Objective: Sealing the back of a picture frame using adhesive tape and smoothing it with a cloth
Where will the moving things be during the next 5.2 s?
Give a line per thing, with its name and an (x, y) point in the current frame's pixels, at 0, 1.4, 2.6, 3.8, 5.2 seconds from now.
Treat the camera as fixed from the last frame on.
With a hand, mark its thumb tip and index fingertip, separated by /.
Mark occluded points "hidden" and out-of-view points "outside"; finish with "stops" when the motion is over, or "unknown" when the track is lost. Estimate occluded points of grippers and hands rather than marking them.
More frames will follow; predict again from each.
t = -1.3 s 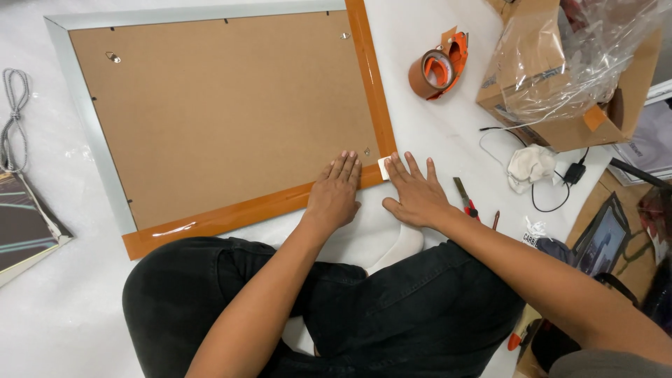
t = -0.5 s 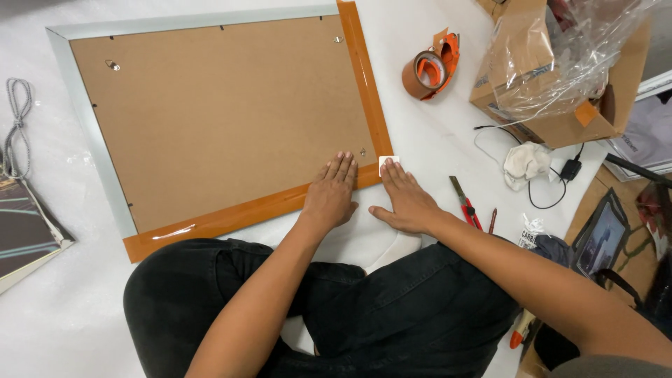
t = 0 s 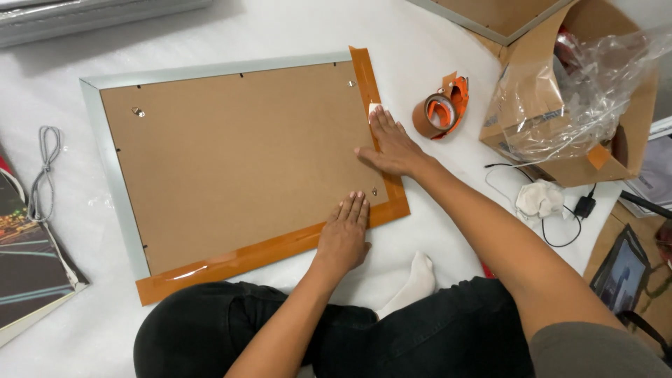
small folded white cloth: (376, 111) (365, 71) (395, 180) (392, 135) (392, 135)
left hand: (369, 247)/(364, 202) (371, 250)/(367, 204) (365, 239)/(362, 196) stops
right hand: (358, 151)/(374, 114) (352, 100)/(364, 73) (392, 221)/(395, 182) (391, 169)/(401, 157) (358, 94)/(377, 99)

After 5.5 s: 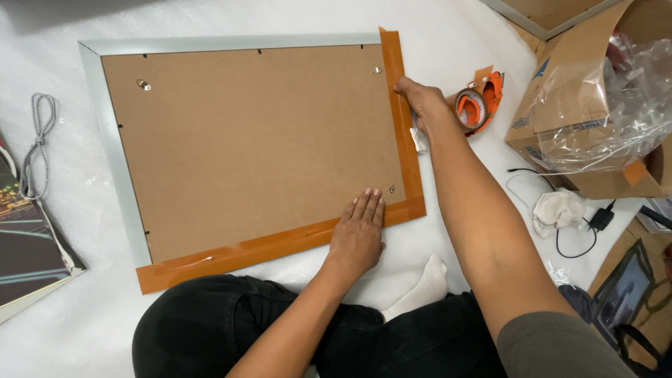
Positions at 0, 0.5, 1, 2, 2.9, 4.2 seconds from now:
small folded white cloth: (419, 140) (419, 140) (410, 150) (394, 76) (368, 219) (211, 251)
left hand: (382, 247)/(379, 200) (382, 246)/(381, 200) (383, 250)/(382, 204) (377, 243)/(378, 197) (158, 252)/(106, 216) (145, 288)/(92, 264)
right hand: (385, 86)/(405, 93) (418, 89)/(420, 100) (399, 185)/(405, 158) (390, 104)/(394, 71) (383, 268)/(363, 225) (235, 288)/(197, 273)

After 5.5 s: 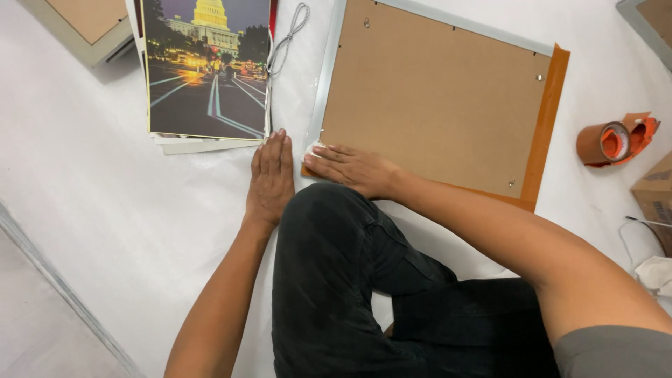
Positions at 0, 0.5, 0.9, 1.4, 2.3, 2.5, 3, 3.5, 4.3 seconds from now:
small folded white cloth: (314, 153) (440, 183) (536, 201) (558, 119) (542, 185) (530, 211) (367, 178) (333, 168) (506, 220)
left hand: (298, 167)/(290, 136) (319, 174)/(321, 143) (318, 167)/(320, 136) (311, 169)/(316, 139) (312, 166)/(315, 137) (309, 164)/(312, 137) (304, 169)/(294, 133) (313, 183)/(309, 142) (312, 168)/(317, 136)
right hand: (333, 185)/(309, 162) (450, 222)/(436, 191) (525, 230)/(535, 197) (543, 143)/(559, 116) (536, 210)/(541, 180) (525, 243)/(525, 209) (398, 211)/(365, 183) (357, 190)/(332, 171) (529, 241)/(520, 213)

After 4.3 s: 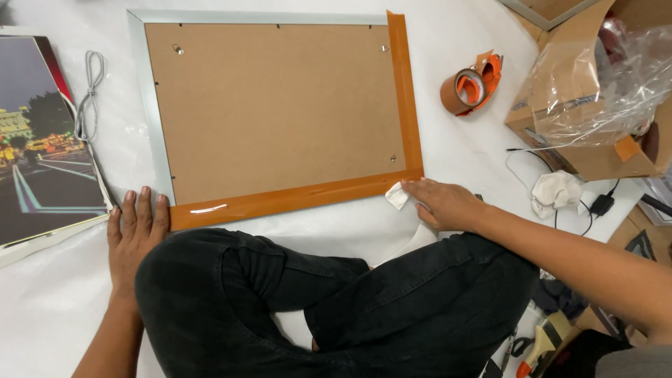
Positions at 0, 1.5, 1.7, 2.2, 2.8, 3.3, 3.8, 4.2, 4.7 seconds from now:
small folded white cloth: (398, 194) (416, 167) (413, 150) (399, 55) (403, 77) (416, 175) (375, 185) (334, 192) (174, 212)
left hand: (174, 227)/(161, 194) (171, 225)/(161, 190) (170, 222)/(161, 189) (187, 232)/(161, 193) (170, 223)/(159, 190) (174, 226)/(158, 194) (158, 252)/(144, 220) (155, 259)/(130, 229) (156, 259)/(125, 231)
right hand: (423, 206)/(407, 183) (402, 208)/(410, 169) (397, 187)/(407, 151) (384, 95)/(392, 54) (394, 112)/(395, 80) (411, 222)/(407, 178) (391, 228)/(369, 189) (366, 230)/(330, 197) (217, 226)/(170, 219)

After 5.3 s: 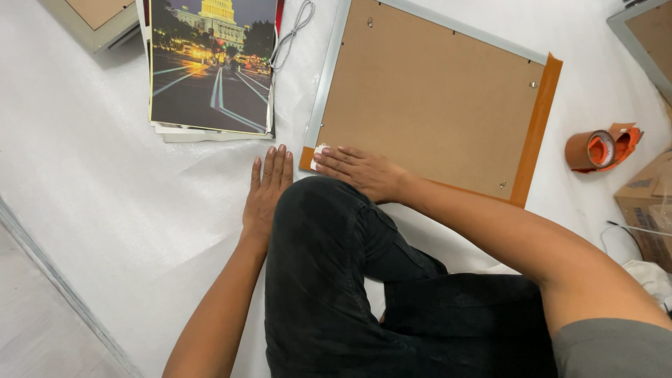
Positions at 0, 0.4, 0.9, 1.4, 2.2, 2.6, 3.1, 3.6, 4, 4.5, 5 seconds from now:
small folded white cloth: (320, 156) (344, 163) (511, 203) (422, 192) (372, 170) (516, 205) (544, 114) (559, 72) (532, 153) (523, 207) (524, 230)
left hand: (298, 187)/(289, 154) (301, 184)/(295, 153) (295, 181)/(295, 148) (294, 185)/(292, 154) (292, 183)/(290, 152) (291, 183)/(283, 148) (290, 187)/(284, 152) (290, 190)/(284, 153) (289, 188)/(284, 152) (289, 194)/(290, 158) (256, 190)/(196, 175)
right hand: (337, 191)/(315, 168) (360, 188)/(339, 172) (526, 235)/(505, 207) (447, 224)/(419, 201) (387, 204)/(368, 180) (515, 237)/(509, 206) (525, 140)/(537, 114) (541, 96)/(552, 71) (520, 185)/(525, 152) (514, 243)/(512, 203) (523, 229)/(525, 220)

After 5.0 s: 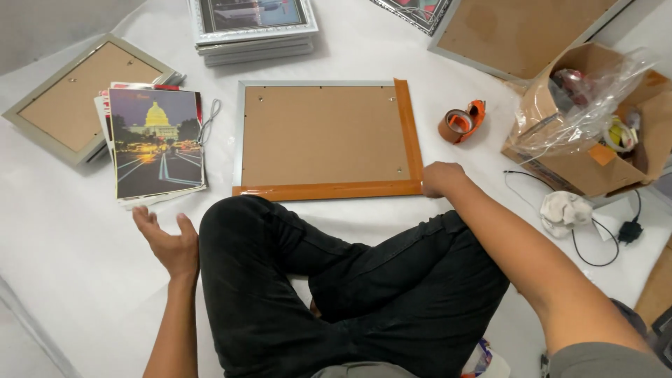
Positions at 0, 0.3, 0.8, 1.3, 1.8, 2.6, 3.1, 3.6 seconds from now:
small folded white cloth: (424, 187) (436, 192) (435, 189) (435, 195) (441, 179) stops
silver picture frame with brown-taped backing: (322, 136) (322, 136) (322, 136) (322, 136) (322, 136) (323, 134) (334, 116) outside
left hand: (186, 215)/(133, 207) (244, 143)/(211, 116) (361, 191)/(345, 204) (351, 180)/(345, 195) (349, 180)/(343, 196) (335, 182)/(339, 187) (337, 173)/(337, 190) (299, 53)/(273, 43)
right hand: (428, 188)/(431, 183) (408, 158)/(403, 146) (447, 187)/(438, 180) (447, 191)/(445, 190) (397, 145)/(400, 137) (313, 82)/(327, 81) (324, 59)/(339, 48) outside

